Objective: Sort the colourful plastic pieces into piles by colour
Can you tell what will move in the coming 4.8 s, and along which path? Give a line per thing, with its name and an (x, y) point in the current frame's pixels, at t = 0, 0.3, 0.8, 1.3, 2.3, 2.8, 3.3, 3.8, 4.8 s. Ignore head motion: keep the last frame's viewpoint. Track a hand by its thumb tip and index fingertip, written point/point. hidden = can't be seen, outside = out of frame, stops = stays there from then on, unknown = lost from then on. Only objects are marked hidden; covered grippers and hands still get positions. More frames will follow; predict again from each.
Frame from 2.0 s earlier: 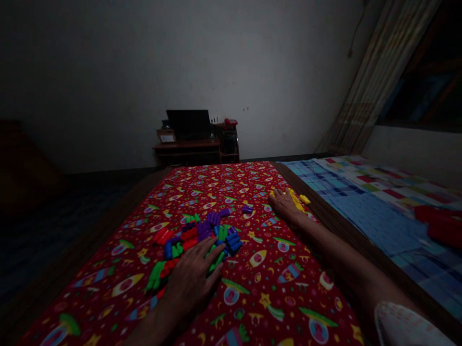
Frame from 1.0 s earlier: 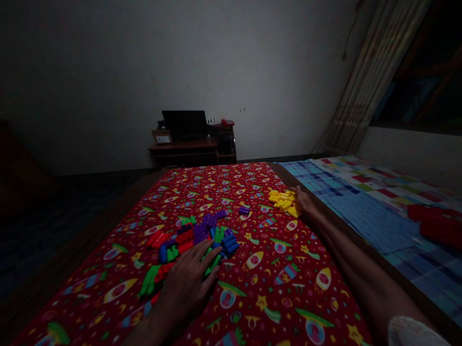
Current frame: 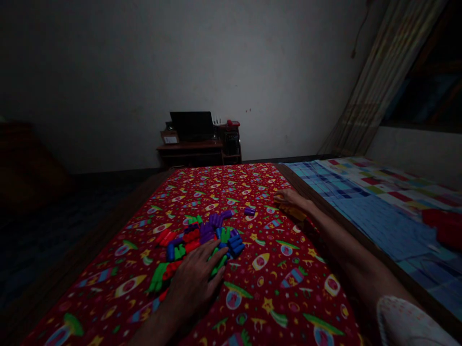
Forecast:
bunch of yellow plastic pieces: (290, 206) (286, 201) (283, 199) (282, 197) (287, 199) stops
purple plastic piece: (216, 220) (216, 220) (216, 220) (216, 220) (216, 220) (216, 220) (212, 226) (245, 207) (248, 205)
right hand: (273, 195)/(274, 196) (285, 207)/(283, 196) (283, 207)/(282, 194) (278, 205)/(280, 193) (251, 207)/(247, 207) (238, 213)/(236, 216) (213, 231)/(206, 226) (245, 204)/(240, 203) (217, 230)/(212, 224)

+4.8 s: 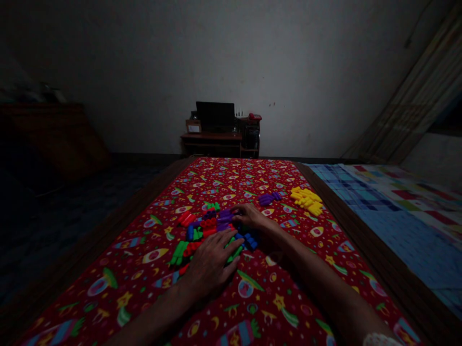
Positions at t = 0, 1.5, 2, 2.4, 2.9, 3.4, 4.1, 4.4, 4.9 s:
purple plastic piece: (227, 215) (268, 188) (273, 195) (273, 195) hidden hidden hidden hidden hidden
purple plastic piece: hidden (223, 223) (223, 223) (223, 223) (223, 223) (223, 223) (223, 223) (222, 236) (273, 197)
left hand: (236, 256)/(243, 242) (236, 256)/(243, 242) (236, 257)/(243, 243) (236, 255)/(243, 243) (236, 256)/(243, 243) (234, 254)/(241, 237) (191, 215)/(198, 208) (202, 222)/(213, 214) (198, 221)/(207, 205)
right hand: (232, 219)/(229, 213) (266, 194)/(263, 189) (248, 211)/(243, 208) (250, 221)/(237, 215) (263, 215)/(259, 216) (251, 215)/(246, 217) (226, 232)/(215, 223) (229, 231)/(222, 231) (273, 198)/(269, 195)

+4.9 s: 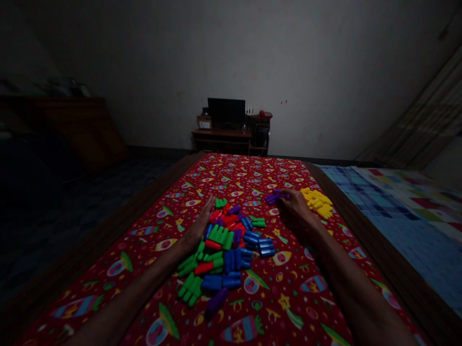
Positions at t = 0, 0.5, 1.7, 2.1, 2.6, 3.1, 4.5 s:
purple plastic piece: (235, 210) (234, 210) (251, 206) (279, 209) hidden hidden hidden
purple plastic piece: (238, 235) (238, 235) (238, 235) (238, 235) (238, 235) (238, 235) (241, 220)
left hand: (208, 215)/(216, 200) (216, 219)/(220, 212) (215, 219)/(220, 212) (215, 218)/(220, 212) (215, 219)/(220, 212) (215, 218)/(220, 212) (218, 225)/(220, 210)
right hand: (282, 197)/(278, 194) (239, 212)/(231, 211) (252, 209)/(249, 206) (286, 195)/(282, 193) (277, 215)/(275, 210) (278, 206)/(276, 205) (247, 222)/(237, 216)

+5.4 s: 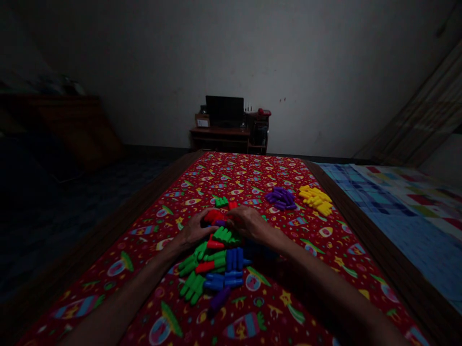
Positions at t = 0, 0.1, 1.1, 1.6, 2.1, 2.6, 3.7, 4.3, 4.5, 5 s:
red plastic piece: (214, 216) (212, 215) (213, 217) (214, 218) (210, 211) (256, 242) (347, 250) hidden hidden hidden
red plastic piece: hidden hidden hidden hidden hidden hidden (236, 229) (315, 233) (336, 234) (343, 240)
left hand: (219, 227)/(218, 212) (220, 223)/(217, 214) (215, 217)/(219, 207) (215, 217)/(219, 206) (208, 209)/(208, 202) (259, 247)/(257, 235) (195, 241)/(202, 234) (195, 241)/(203, 238) stops
right hand: (230, 224)/(227, 221) (228, 227)/(225, 223) (261, 202)/(257, 202) (247, 210)/(241, 205) (310, 222)/(310, 215) (316, 235)/(306, 232) (248, 226)/(242, 226) unknown

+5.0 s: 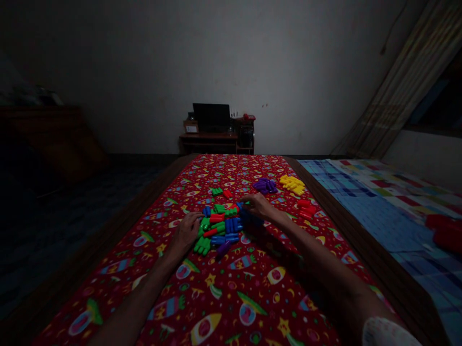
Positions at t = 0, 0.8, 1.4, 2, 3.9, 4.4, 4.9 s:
red plastic piece: (237, 209) (258, 206) (306, 207) hidden hidden hidden hidden
red plastic piece: hidden hidden (235, 225) (258, 224) (300, 204) (304, 205) hidden
red plastic piece: hidden hidden (228, 238) (227, 241) (237, 245) (244, 251) (312, 206)
left hand: (198, 220)/(204, 219) (198, 220)/(205, 219) (233, 242)/(231, 229) (232, 248)/(232, 233) (240, 249)/(239, 243) (244, 257)/(243, 252) (226, 233)/(229, 226)
right hand: (246, 207)/(241, 207) (265, 199)/(261, 199) (240, 225)/(234, 222) (262, 222)/(255, 221) (303, 211)/(297, 211) (254, 259)/(245, 256) (318, 198)/(316, 200)

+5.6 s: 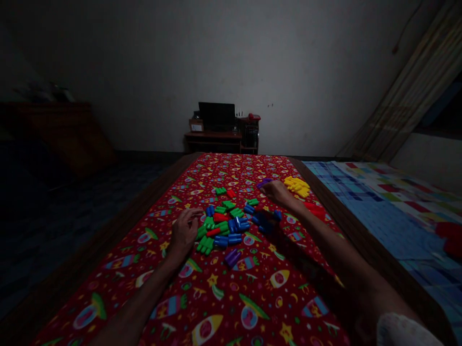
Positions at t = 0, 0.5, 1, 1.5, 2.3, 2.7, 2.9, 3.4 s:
red plastic piece: (231, 194) (235, 193) (307, 207) hidden hidden hidden hidden hidden
red plastic piece: (220, 217) (220, 217) (220, 217) (220, 217) (300, 210) (304, 211) (302, 220) (302, 220)
right hand: (262, 189)/(266, 197) (238, 195)/(237, 189) (315, 204)/(309, 198) (238, 219)/(234, 218) (300, 215)/(294, 216) (309, 208)/(303, 208) (268, 217)/(265, 222) (219, 227)/(217, 229)

